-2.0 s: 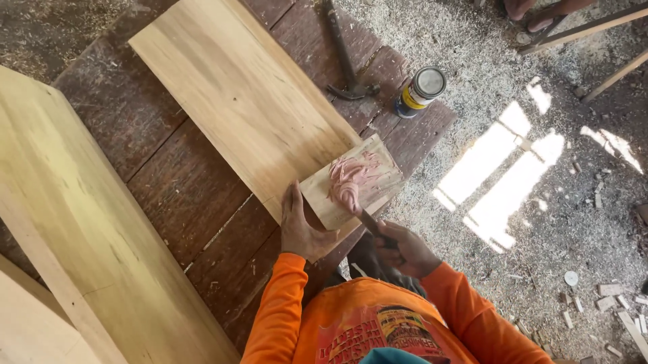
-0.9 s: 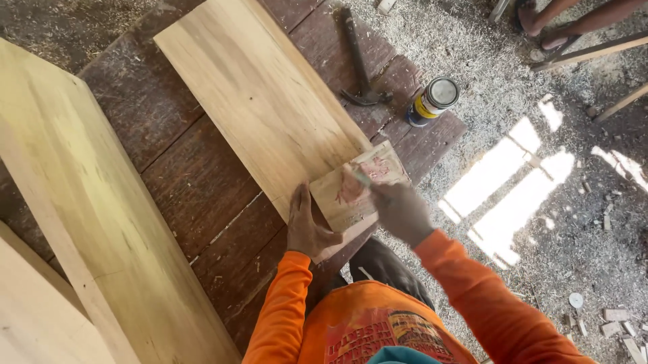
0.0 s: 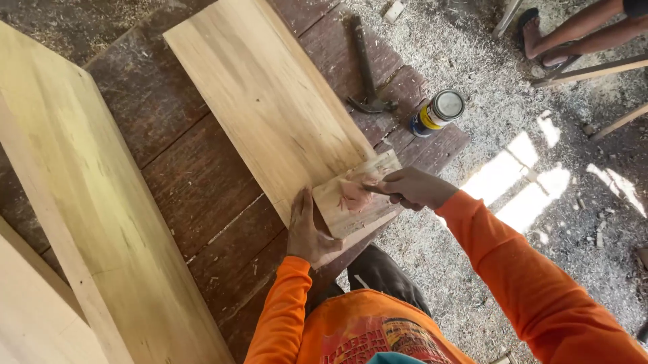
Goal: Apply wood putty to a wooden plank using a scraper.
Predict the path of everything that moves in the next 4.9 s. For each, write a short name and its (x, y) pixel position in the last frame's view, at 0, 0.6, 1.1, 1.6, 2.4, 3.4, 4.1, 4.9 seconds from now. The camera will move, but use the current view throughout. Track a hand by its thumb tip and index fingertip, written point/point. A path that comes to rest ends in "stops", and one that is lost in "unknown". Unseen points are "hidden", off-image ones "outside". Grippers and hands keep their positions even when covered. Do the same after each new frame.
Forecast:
putty scraper knife with black handle: (379, 190) (402, 197) (381, 191) (374, 205) (374, 218) (382, 205) (393, 201) (389, 212)
small wood block with pink putty: (359, 195) (358, 195) (359, 193) (361, 191) (362, 190) (367, 189) (371, 173) (368, 176)
left hand: (341, 239)/(307, 184) (342, 241)/(305, 185) (342, 240)/(305, 184) (339, 236)/(304, 181) (338, 237)/(301, 182) (338, 234)/(311, 172) (345, 210)/(309, 161) (345, 220)/(311, 168)
right hand: (384, 185)/(389, 199) (412, 195)/(414, 213) (391, 207)/(387, 201) (383, 210)/(381, 202) (384, 213)/(382, 224) (387, 222)/(387, 208) (398, 219)/(400, 203) (402, 218)/(405, 241)

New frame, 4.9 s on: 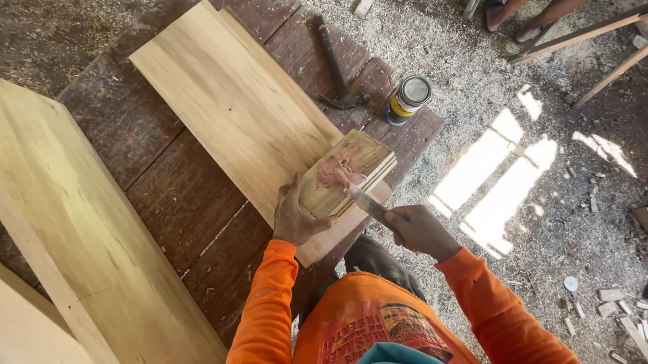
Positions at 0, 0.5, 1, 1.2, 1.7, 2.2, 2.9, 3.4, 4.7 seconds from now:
putty scraper knife with black handle: (375, 209) (393, 193) (384, 197) (364, 207) (350, 207) (350, 227) (378, 198) (349, 174) (347, 152)
small wood block with pink putty: (346, 176) (347, 182) (342, 184) (343, 185) (330, 190) (340, 195) (325, 188) stops
long yellowish wooden plank: (81, 243) (81, 243) (81, 243) (81, 243) (81, 243) (81, 243) (81, 243) (81, 243) (108, 273)
left hand: (333, 221)/(295, 172) (335, 226)/(301, 172) (333, 231)/(303, 178) (331, 232)/(304, 181) (322, 240)/(288, 188) (337, 246)/(279, 201) (286, 276)/(234, 267) (209, 326)/(162, 345) (142, 358)/outside
right hand: (388, 214)/(394, 237) (408, 192)/(399, 188) (388, 207)/(380, 200) (374, 214)/(372, 214) (363, 221)/(351, 206) (366, 241)/(357, 229) (382, 187)/(359, 201) (365, 184)/(344, 172) (358, 157)/(352, 144)

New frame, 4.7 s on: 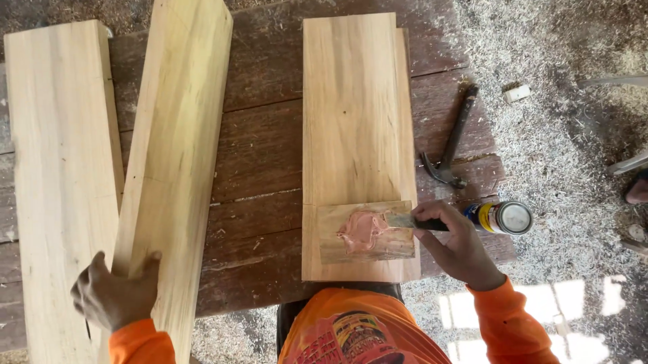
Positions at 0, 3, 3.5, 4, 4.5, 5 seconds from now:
putty scraper knife with black handle: (413, 222) (215, 13) (193, 54) (202, 52) (203, 74) (199, 61)
long yellowish wooden plank: (170, 177) hidden hidden (216, 164) (204, 161) (194, 161)
right hand: (419, 233)/(422, 221) (229, 21)/(226, 15) (202, 68)/(189, 50) (212, 61)/(208, 50) (217, 95)/(214, 87) (214, 77)/(211, 69)

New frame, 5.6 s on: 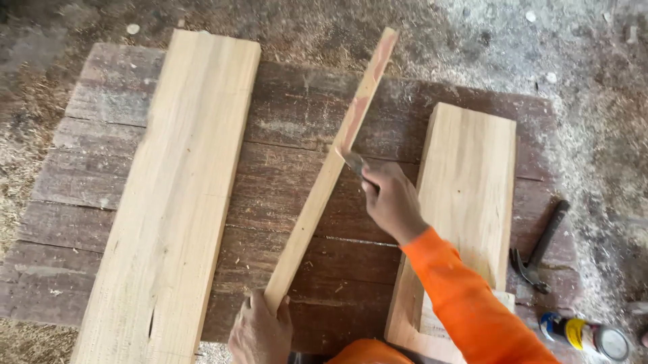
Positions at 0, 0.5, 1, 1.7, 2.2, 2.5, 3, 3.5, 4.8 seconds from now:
putty scraper knife with black handle: (359, 168) (373, 187) (357, 140) (333, 187) (367, 223) (324, 208) (366, 233) (348, 198) (303, 269)
right hand: (362, 177)/(364, 170) (380, 184)/(372, 187) (356, 154)/(358, 138) (338, 201)/(335, 183) (374, 229)/(365, 216) (329, 206)/(334, 225) (372, 233)/(375, 247) (352, 203)/(361, 221) (318, 277)/(312, 221)

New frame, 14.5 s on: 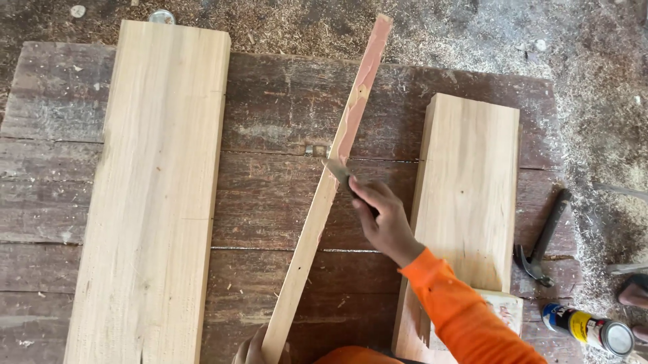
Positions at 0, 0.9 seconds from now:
putty scraper knife with black handle: (346, 182) (341, 209)
right hand: (352, 201)/(346, 179) (346, 232)/(335, 210)

